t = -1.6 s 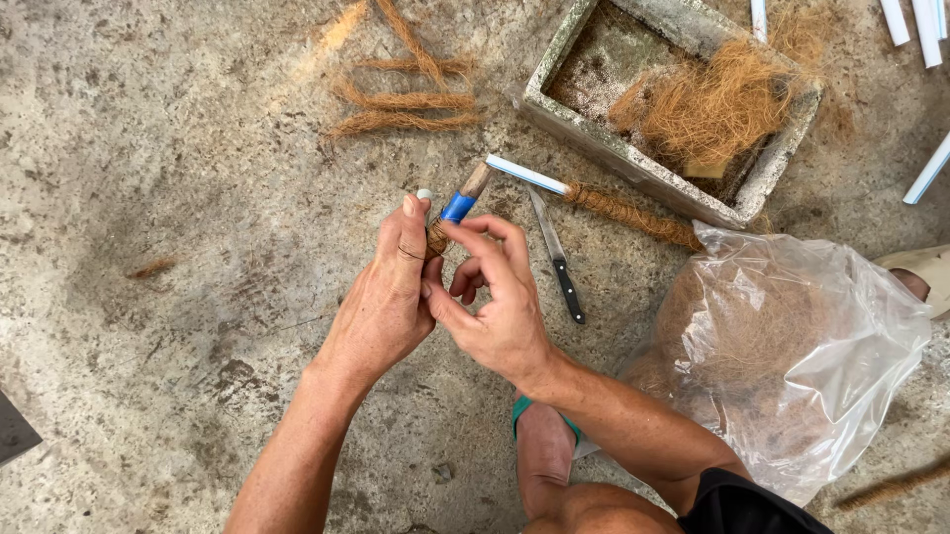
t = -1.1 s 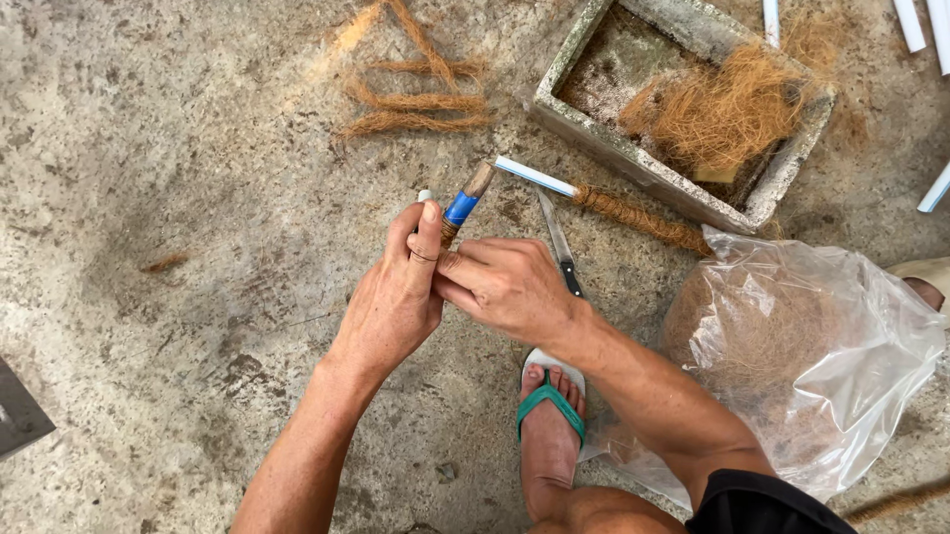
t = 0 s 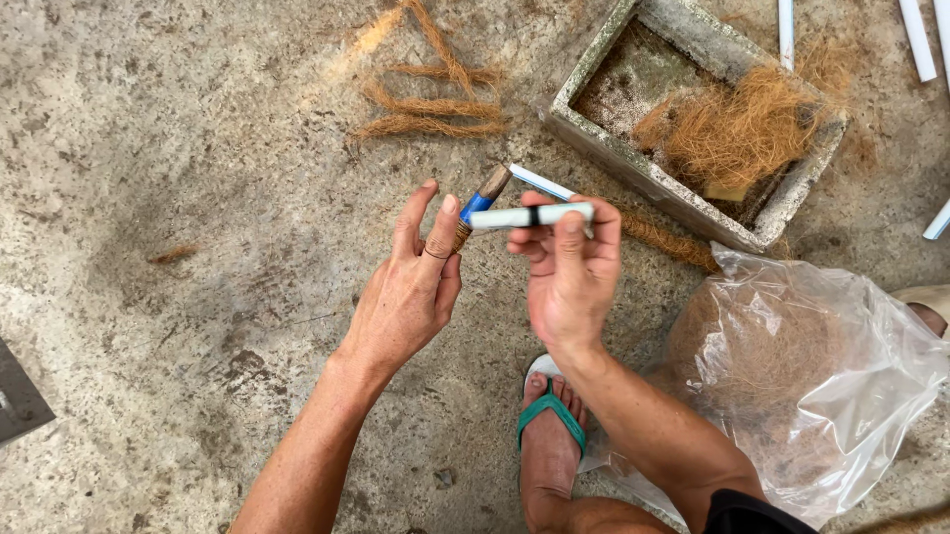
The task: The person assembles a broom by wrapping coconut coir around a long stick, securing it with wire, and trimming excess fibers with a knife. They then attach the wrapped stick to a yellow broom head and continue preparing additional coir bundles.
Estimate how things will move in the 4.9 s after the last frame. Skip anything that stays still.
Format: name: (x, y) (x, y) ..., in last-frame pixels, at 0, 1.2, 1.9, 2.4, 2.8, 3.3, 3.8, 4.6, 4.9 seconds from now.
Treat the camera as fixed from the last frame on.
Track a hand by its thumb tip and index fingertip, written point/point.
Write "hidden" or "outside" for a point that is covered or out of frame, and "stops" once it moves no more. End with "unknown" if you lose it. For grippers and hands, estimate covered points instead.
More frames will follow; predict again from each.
long coir-wrapped stick with blue tape: (460, 236) (401, 209) (388, 216) (419, 234) (415, 236) (334, 362) (316, 359) (381, 241) (383, 240)
short pipe spool with black thread: (531, 217) (489, 311) (517, 421) (510, 303) (478, 347) (453, 385) (520, 302) (524, 256) (539, 256)
left hand: (454, 263)/(453, 193) (405, 225)/(377, 154) (396, 225)/(383, 165) (427, 247)/(423, 213) (420, 244)/(403, 223) (403, 267)/(395, 237) (383, 262)/(373, 232) (395, 246)/(379, 219) (398, 243)/(381, 215)
right hand: (576, 221)/(573, 205) (488, 331)/(488, 278) (488, 419)/(504, 387) (487, 302)/(488, 286) (454, 348)/(484, 356) (426, 390)/(449, 396) (487, 303)/(501, 320) (517, 271)/(515, 240) (547, 257)/(547, 241)

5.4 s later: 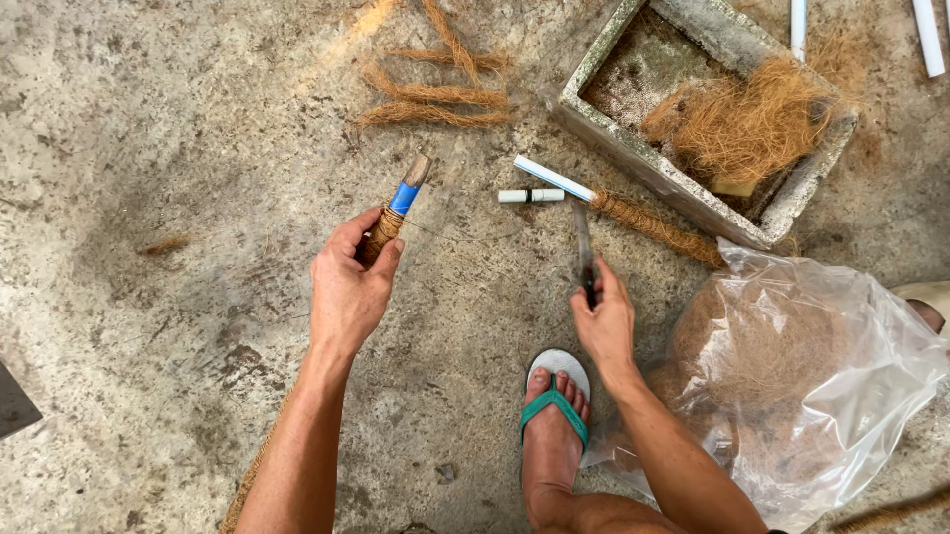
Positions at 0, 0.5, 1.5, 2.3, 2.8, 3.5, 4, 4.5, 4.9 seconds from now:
long coir-wrapped stick with blue tape: (378, 237) (404, 248) (388, 351) (445, 258) (413, 246) (315, 410) (199, 173) (69, 293) outside
black-handled knife: (586, 260) (484, 311) (435, 261) (533, 235) (589, 288) (580, 309) stops
left hand: (398, 247)/(380, 214) (428, 264)/(406, 230) (465, 300)/(460, 277) (449, 274)/(433, 274) (421, 261)/(393, 209) (525, 383)/(525, 367) (400, 329)/(403, 306) outside/(107, 236) outside
right hand: (581, 299)/(600, 266) (499, 342)/(496, 305) (481, 296)/(462, 274) (547, 270)/(551, 237) (583, 319)/(602, 283) (471, 223)/(458, 217) (460, 302)/(477, 304) (372, 362)/(377, 342) (314, 313)/(311, 283)

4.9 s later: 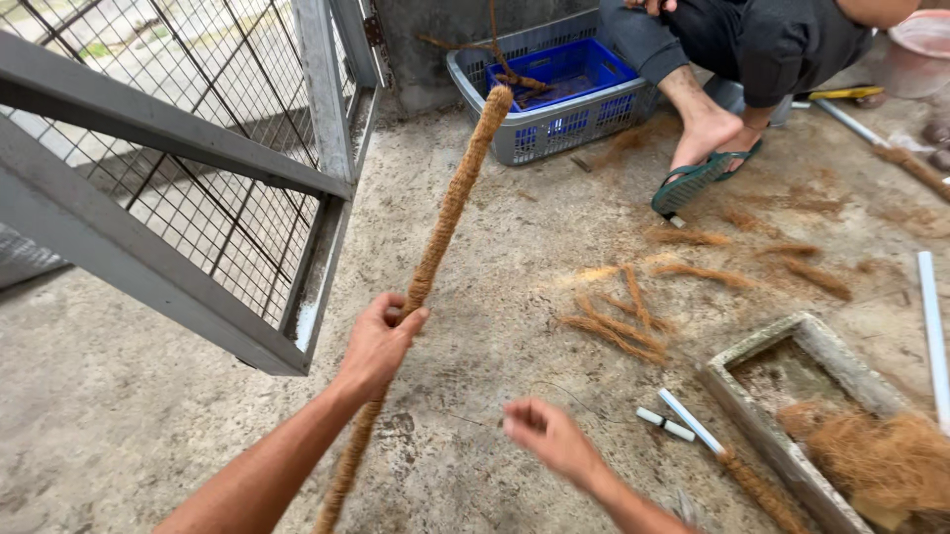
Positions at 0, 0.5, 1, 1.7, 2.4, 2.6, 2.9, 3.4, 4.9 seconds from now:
long coir-wrapped stick with blue tape: (408, 309) (433, 295) (474, 300) (466, 340) (485, 356) (481, 342) (461, 326) (448, 289) (402, 320)
left hand: (425, 313)/(418, 313) (439, 328)/(409, 311) (403, 377)/(375, 334) (376, 440)/(352, 390) (372, 474)/(354, 433) (384, 448)/(360, 413) (373, 428)/(346, 400) (364, 404)/(347, 392) (364, 447)/(353, 435)
right hand: (508, 428)/(506, 414) (469, 201)/(477, 208) (551, 187)/(549, 188) (588, 234)/(584, 236) (591, 266)/(585, 268) (570, 262)/(564, 264) (533, 248)/(527, 251) (526, 216)/(515, 216) (559, 258)/(551, 215)

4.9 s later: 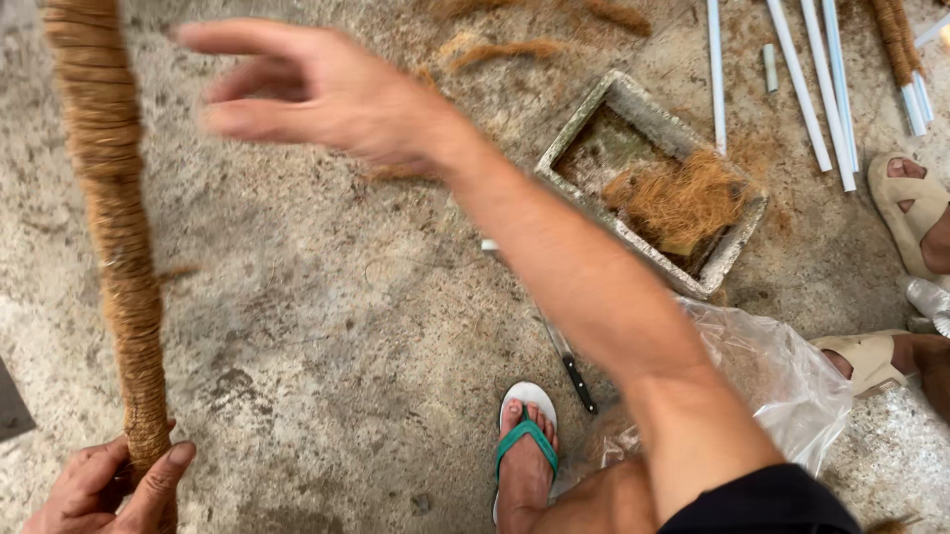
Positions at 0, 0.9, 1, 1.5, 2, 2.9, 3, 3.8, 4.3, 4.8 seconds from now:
long coir-wrapped stick with blue tape: (129, 282) (280, 320) (276, 339) (283, 336) (309, 366) (285, 362) (281, 365) (254, 404) (246, 409) (228, 430)
black-handled knife: (567, 357) (526, 285) (498, 242) (370, 174) (321, 185) (253, 298) (236, 311) (107, 391) (41, 427) hidden
left hand: (177, 455)/(155, 449) (212, 491)/(189, 473) (214, 488)/(190, 470) (252, 475)/(228, 464) (324, 424)/(271, 361) (296, 371)/(288, 330) (291, 370)/(289, 335) (250, 396)/(258, 379) (268, 413)/(252, 352) (233, 420)/(239, 398)
right hand: (245, 134)/(209, 48) (527, 306)/(521, 293) (494, 262)/(489, 254) (351, 132)/(353, 140) (327, 103)/(295, 95) (309, 96)/(260, 67) (304, 97)/(254, 67) (270, 125)/(210, 65) (250, 120)/(202, 82) (231, 104)/(211, 105)

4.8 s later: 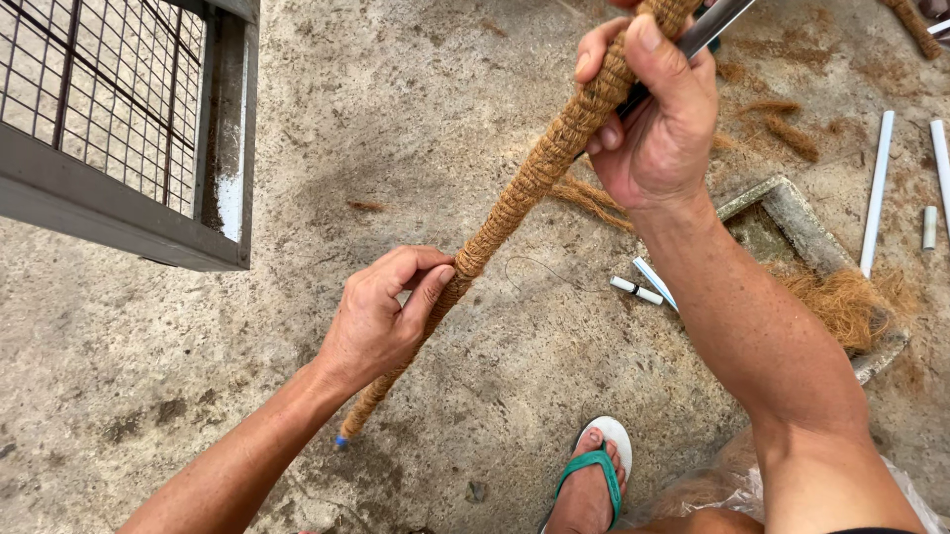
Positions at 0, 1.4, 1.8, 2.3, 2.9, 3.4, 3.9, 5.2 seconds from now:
long coir-wrapped stick with blue tape: (471, 260) (416, 236) (372, 216) (374, 218) (375, 227) (377, 227) (377, 231) (359, 194)
black-handled knife: (690, 42) (567, 2) (463, 150) (417, 272) (410, 296) (403, 295) (398, 292) (423, 234)
left hand: (448, 272)/(451, 264) (397, 241)/(396, 236) (350, 231)/(353, 230) (352, 250)/(350, 242) (354, 260)/(353, 252) (354, 261)/(351, 250) (356, 260)/(353, 254) (346, 250)/(346, 248)
right hand: (652, 33)/(619, 40) outside (483, 210)/(463, 143) (442, 306)/(416, 262) (433, 337)/(399, 283) (422, 337)/(392, 280) (412, 333)/(386, 272) (428, 299)/(416, 258)

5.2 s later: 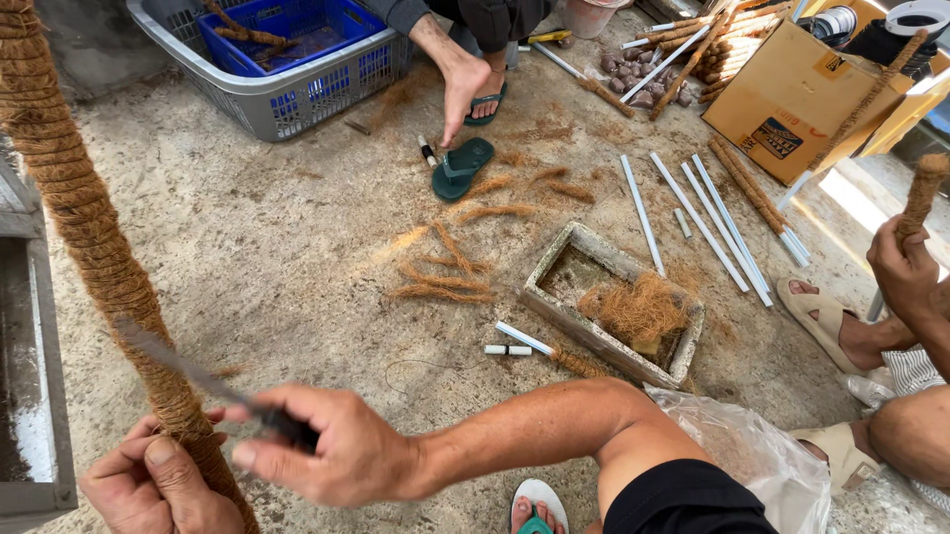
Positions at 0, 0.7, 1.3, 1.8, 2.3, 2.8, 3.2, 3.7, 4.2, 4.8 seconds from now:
long coir-wrapped stick with blue tape: (160, 383) (215, 375) (228, 364) (228, 371) (226, 373) (225, 374) (222, 373) (206, 377) (162, 375) (153, 383)
black-handled knife: (237, 400) (257, 332) (265, 325) (265, 324) (261, 324) (261, 323) (258, 323) (243, 332) (222, 400) (251, 393)
left hand: (157, 448)/(160, 445) (195, 438)/(175, 431) (213, 418)/(212, 420) (205, 419)/(199, 427) (218, 416)/(208, 405) (213, 410)/(205, 407) (211, 412)/(201, 411) (193, 423)/(184, 425) (153, 422)/(147, 422) (147, 431)/(144, 429)
right hand: (258, 465)/(239, 426) (228, 399)/(255, 370) (241, 394)/(260, 366) (242, 389)/(259, 364) (239, 391)/(256, 365) (239, 389)/(257, 364) (237, 390)/(254, 364) (225, 398)/(242, 368) (255, 421)/(226, 377) (285, 411)/(254, 377)

